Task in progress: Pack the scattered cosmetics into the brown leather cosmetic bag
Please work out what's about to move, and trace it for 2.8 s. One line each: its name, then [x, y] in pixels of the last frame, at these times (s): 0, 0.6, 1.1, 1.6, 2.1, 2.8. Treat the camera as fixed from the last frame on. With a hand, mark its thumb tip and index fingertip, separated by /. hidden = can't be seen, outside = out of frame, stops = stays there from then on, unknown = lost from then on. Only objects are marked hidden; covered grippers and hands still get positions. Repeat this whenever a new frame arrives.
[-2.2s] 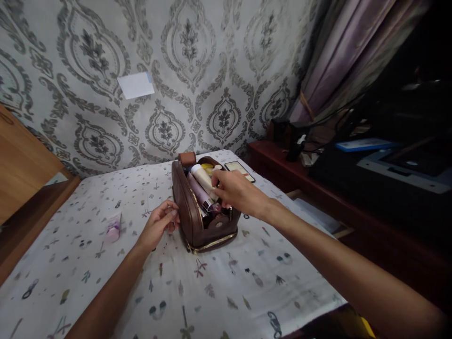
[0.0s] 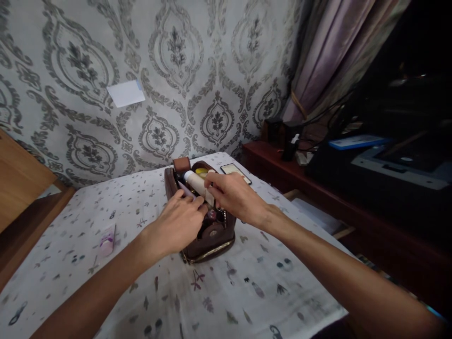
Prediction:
cream cosmetic tube with white cap: [198, 186] [193, 188] [194, 189] [194, 194] stops
left hand: [197, 216]/[204, 214] [198, 216]/[203, 212] [202, 215]/[204, 214] outside [122, 269]/[142, 255] [104, 244]/[104, 240]
right hand: [211, 188]/[205, 191] [205, 195]/[199, 195] [204, 188]/[208, 196] [178, 293]/[178, 310] [147, 280]/[145, 286] [132, 253]/[136, 245]

